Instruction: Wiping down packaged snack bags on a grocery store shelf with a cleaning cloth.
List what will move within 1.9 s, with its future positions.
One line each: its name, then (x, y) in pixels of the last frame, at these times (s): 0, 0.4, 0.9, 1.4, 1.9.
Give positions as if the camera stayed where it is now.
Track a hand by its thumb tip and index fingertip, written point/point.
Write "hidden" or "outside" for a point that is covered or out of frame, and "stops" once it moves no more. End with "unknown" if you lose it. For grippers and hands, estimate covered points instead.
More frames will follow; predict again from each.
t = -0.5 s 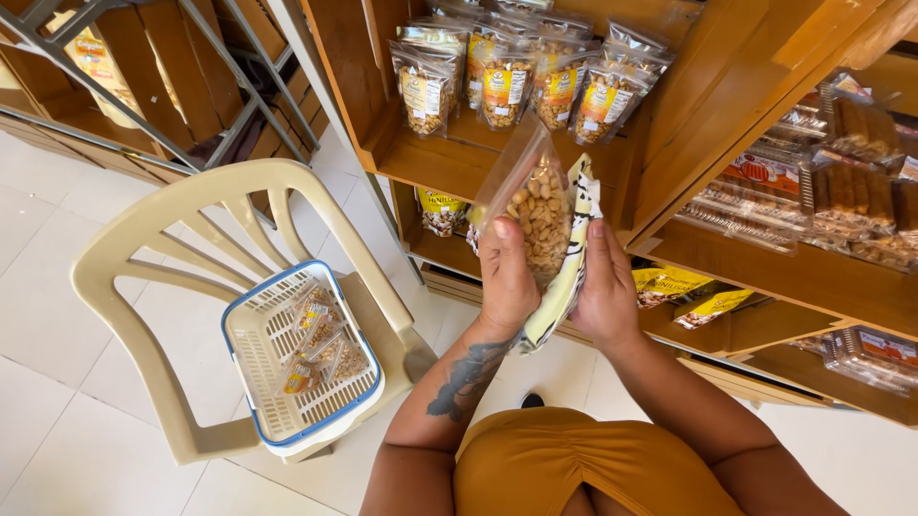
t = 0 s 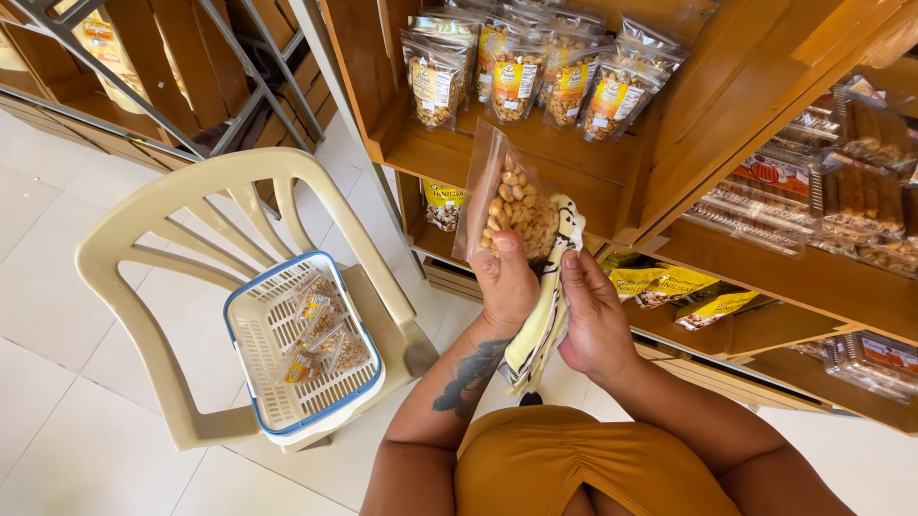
clear bag of nuts: (508, 201) (499, 202) (503, 200) (408, 240) (306, 306)
pale yellow patterned cloth: (549, 291) (552, 287) (522, 246) (433, 253) (342, 292)
left hand: (496, 235)/(491, 164) (488, 224)/(482, 166) (471, 246)/(509, 182) (439, 249)/(388, 212) (316, 307)/(298, 301)
right hand: (574, 267)/(553, 253) (568, 246)/(550, 254) (523, 269)/(525, 207) (424, 267)/(410, 243) (331, 299)/(322, 275)

